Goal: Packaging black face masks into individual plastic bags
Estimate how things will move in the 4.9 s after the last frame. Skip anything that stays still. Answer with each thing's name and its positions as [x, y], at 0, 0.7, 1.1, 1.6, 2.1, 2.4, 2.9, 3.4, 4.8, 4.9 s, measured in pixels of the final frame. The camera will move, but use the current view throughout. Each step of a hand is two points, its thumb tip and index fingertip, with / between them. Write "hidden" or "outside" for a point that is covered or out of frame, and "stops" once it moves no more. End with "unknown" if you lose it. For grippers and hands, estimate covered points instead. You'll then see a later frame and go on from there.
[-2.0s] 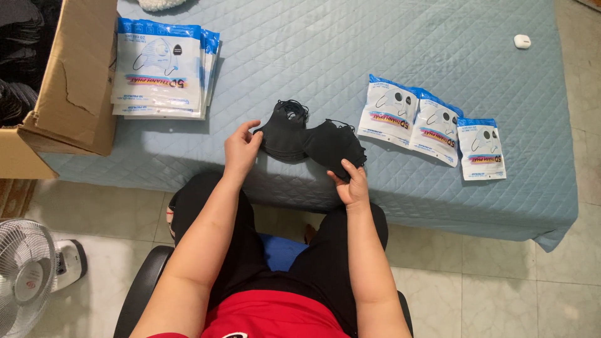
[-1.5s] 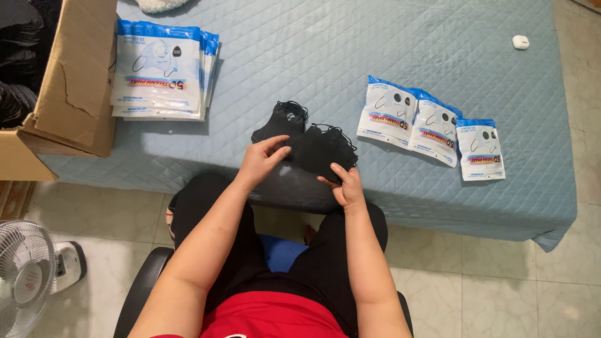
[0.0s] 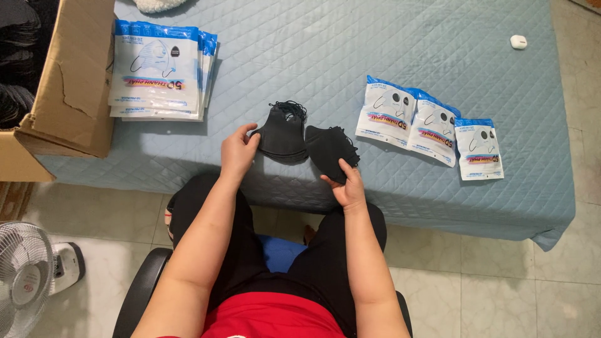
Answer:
bunch of black face masks: [332, 153] [320, 160] [320, 160] [329, 158] [339, 148] [336, 150] [333, 152] [332, 152] [333, 158] [335, 154]
black face mask: [332, 153] [318, 159] [314, 159] [297, 148] [282, 132] [282, 133] [282, 134] [282, 134] hidden hidden
black face mask: hidden hidden hidden hidden [339, 148] [336, 150] [333, 152] [332, 152] [292, 134] [282, 123]
left hand: [257, 137]/[255, 127] [292, 155]/[291, 138] [290, 154]/[289, 146] [280, 146]/[281, 139] [259, 136]/[259, 127] [256, 137]/[255, 129] [257, 138]/[257, 130] [255, 134]/[252, 126] [265, 135]/[266, 128] [257, 131]/[258, 124]
right hand: [340, 160]/[337, 157] [321, 168]/[321, 157] [320, 168]/[320, 158] [327, 167]/[325, 159] [344, 157]/[344, 154] [342, 159]/[342, 155] [339, 161]/[339, 158] [342, 159]/[340, 156] [334, 162]/[333, 158] [341, 160]/[338, 156]

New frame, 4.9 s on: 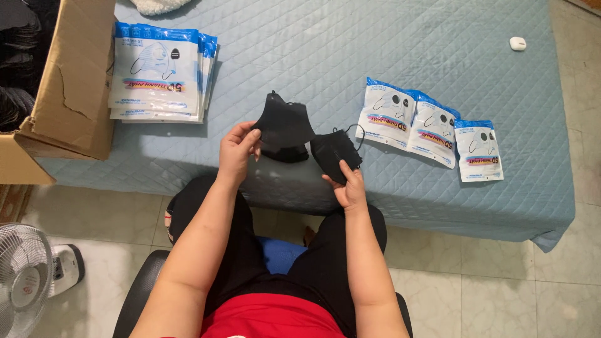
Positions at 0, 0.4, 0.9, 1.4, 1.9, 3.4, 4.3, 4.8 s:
bunch of black face masks: [335, 155] [338, 154] [336, 155] [333, 157] [321, 163] [339, 154] [328, 158] [319, 162]
black face mask: [335, 155] [338, 154] [336, 155] [333, 157] [318, 163] [281, 135] stops
black face mask: hidden hidden hidden hidden hidden [340, 154] [328, 158] [318, 162]
left hand: [257, 132]/[258, 125] [254, 139]/[256, 131] [254, 138]/[257, 131] [253, 137]/[254, 126] [291, 154]/[290, 139] [254, 139]/[258, 131] [264, 135]/[268, 127] [296, 160]/[295, 145]
right hand: [341, 161]/[338, 157] [344, 159]/[342, 157] [342, 161]/[340, 158] [351, 157]/[341, 155] [331, 164]/[323, 165] [352, 155]/[345, 156] [345, 157]/[331, 157] [334, 161]/[325, 160]

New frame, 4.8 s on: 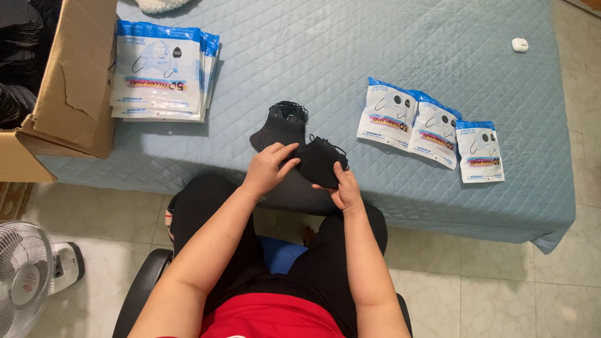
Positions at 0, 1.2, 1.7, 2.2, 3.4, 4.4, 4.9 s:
bunch of black face masks: [320, 162] [320, 162] [325, 164] [340, 153] [327, 159] [336, 160] [340, 156]
black face mask: [319, 162] [318, 161] [313, 157] [283, 131] [285, 135] hidden hidden
black face mask: hidden hidden hidden [340, 152] [327, 159] [298, 151] [282, 135]
left hand: [297, 160]/[296, 145] [292, 157]/[295, 148] [289, 155]/[290, 149] [260, 138]/[261, 129] [265, 136]/[270, 127] [274, 145]/[278, 136] [256, 136]/[258, 127]
right hand: [335, 161]/[326, 160] [332, 162]/[324, 161] [333, 161]/[327, 160] [352, 157]/[346, 158] [342, 160]/[332, 161] [340, 160]/[333, 159] [354, 155]/[341, 154]

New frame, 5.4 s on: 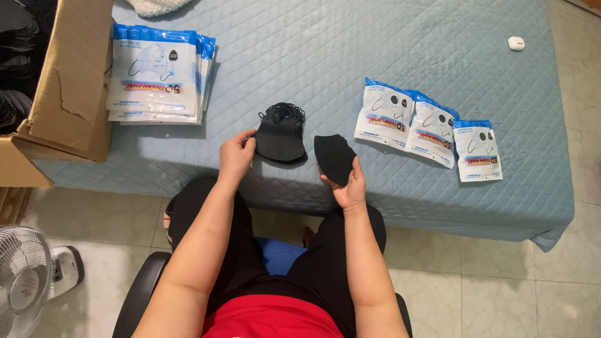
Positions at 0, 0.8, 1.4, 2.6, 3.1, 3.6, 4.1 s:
bunch of black face masks: [334, 159] [324, 162] [318, 167] [334, 159] [324, 161] [317, 167] [328, 170]
black face mask: [334, 159] [324, 162] [315, 166] [278, 139] [278, 138] [278, 138] hidden
black face mask: hidden hidden hidden [334, 159] [324, 161] [315, 166] [302, 158]
left hand: [251, 141]/[254, 132] [265, 141]/[269, 132] [296, 162]/[295, 152] [256, 142]/[256, 130] [253, 138]/[254, 125] [293, 162]/[294, 149] [277, 151]/[279, 147]
right hand: [357, 155]/[337, 152] [338, 160]/[329, 158] [330, 164]/[323, 163] [349, 157]/[339, 157] [335, 162]/[330, 158] [326, 169]/[324, 164] [328, 164]/[324, 160]

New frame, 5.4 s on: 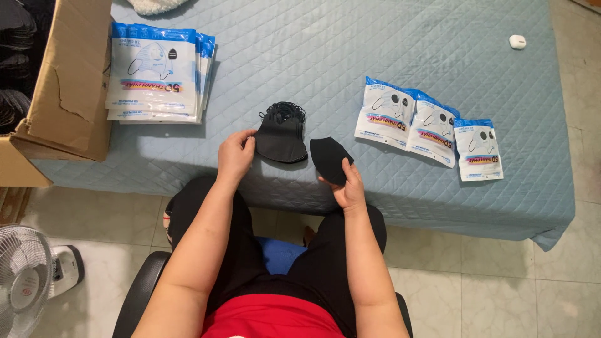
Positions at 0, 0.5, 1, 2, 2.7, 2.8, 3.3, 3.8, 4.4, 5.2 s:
bunch of black face masks: [331, 160] [330, 160] [330, 160] [328, 161] [327, 161] [327, 161] [327, 161] [327, 161] [321, 164] [312, 172]
left hand: [251, 139]/[255, 132] [252, 139]/[255, 133] [250, 138]/[252, 129] [250, 137]/[252, 130] [248, 136]/[252, 128] [247, 136]/[251, 128] [249, 137]/[252, 129] [249, 137]/[253, 128] [273, 141]/[276, 136] [297, 164]/[299, 159]
right hand: [344, 159]/[338, 156] [345, 158]/[338, 157] [347, 157]/[337, 155] [347, 157]/[336, 156] [347, 158]/[336, 156] [347, 157]/[336, 156] [346, 158]/[335, 156] [346, 157]/[336, 156] [336, 161]/[327, 158] [325, 166]/[318, 165]

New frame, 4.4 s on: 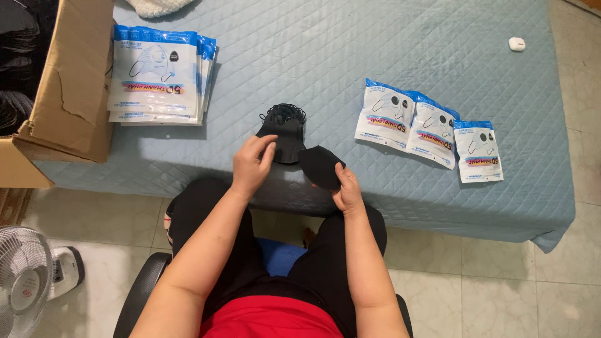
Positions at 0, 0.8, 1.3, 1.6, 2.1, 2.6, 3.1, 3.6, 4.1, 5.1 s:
bunch of black face masks: [321, 166] [313, 173] [307, 166] [302, 158] [280, 131] [280, 139] stops
left hand: [273, 143]/[276, 138] [297, 166]/[300, 161] [290, 158]/[292, 154] [285, 154]/[286, 149] [252, 131]/[252, 120] [253, 136]/[254, 128] [257, 136]/[257, 130] [256, 134]/[256, 130] [269, 140]/[261, 131] [271, 143]/[262, 132]
right hand: [336, 163]/[327, 160] [325, 168]/[318, 167] [323, 169]/[316, 162] [322, 170]/[317, 160] stops

